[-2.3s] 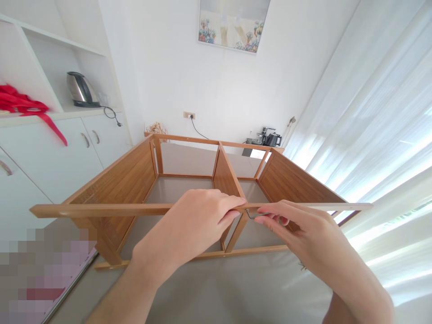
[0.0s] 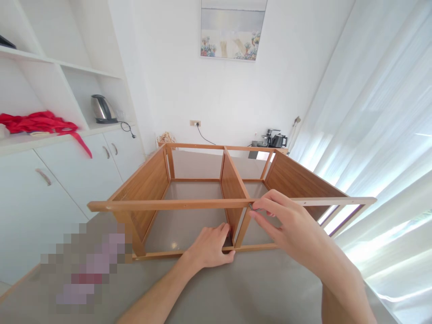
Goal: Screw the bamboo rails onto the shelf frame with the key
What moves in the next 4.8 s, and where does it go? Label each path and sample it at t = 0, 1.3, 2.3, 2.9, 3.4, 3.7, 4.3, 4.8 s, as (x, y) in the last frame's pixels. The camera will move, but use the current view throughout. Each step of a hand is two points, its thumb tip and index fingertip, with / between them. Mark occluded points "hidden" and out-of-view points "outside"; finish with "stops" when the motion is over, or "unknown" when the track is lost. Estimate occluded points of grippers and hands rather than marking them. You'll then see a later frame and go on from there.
small metal screw: hidden hidden hidden hidden hidden (308, 256) (268, 255) (243, 256)
left hand: (232, 253)/(230, 238) (234, 250)/(229, 238) (233, 252)/(229, 238) (234, 252)/(228, 240) (230, 254)/(229, 237) (227, 257)/(228, 237) (228, 257)/(227, 248) (227, 255)/(227, 254)
right hand: (259, 215)/(256, 216) (259, 212)/(263, 224) (261, 212)/(262, 222) (270, 260)/(270, 267) (320, 264)/(312, 260) (313, 260)/(307, 259) (273, 262)/(269, 257) (250, 267)/(245, 263)

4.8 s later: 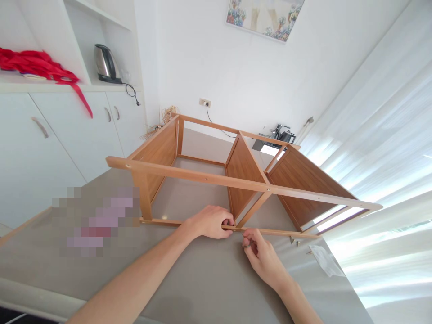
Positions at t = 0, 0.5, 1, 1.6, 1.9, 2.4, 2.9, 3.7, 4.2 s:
small metal screw: (244, 235) (236, 232) (237, 232) (235, 232) (235, 235) (241, 232) hidden hidden hidden
left hand: (229, 232)/(229, 231) (230, 230)/(231, 229) (227, 230)/(232, 227) (230, 220)/(231, 223) (229, 227)/(231, 226) (229, 231)/(230, 223) (234, 233)/(229, 224) (231, 232)/(230, 228) (231, 230)/(232, 226)
right hand: (249, 245)/(245, 241) (247, 239)/(241, 242) (245, 239)/(238, 243) (239, 235)/(240, 239) (239, 236)/(242, 241) (244, 235)/(246, 237) (260, 225)/(255, 231) (249, 236)/(249, 246) (243, 237)/(243, 246)

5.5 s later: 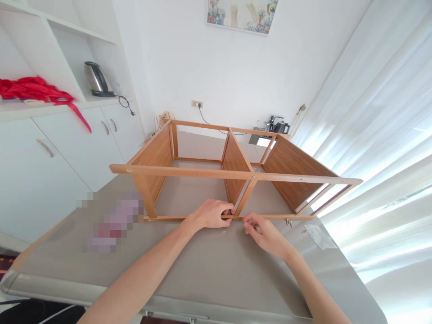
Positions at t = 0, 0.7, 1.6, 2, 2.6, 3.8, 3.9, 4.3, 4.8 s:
right hand: (245, 222)/(245, 227) (240, 224)/(237, 227) stops

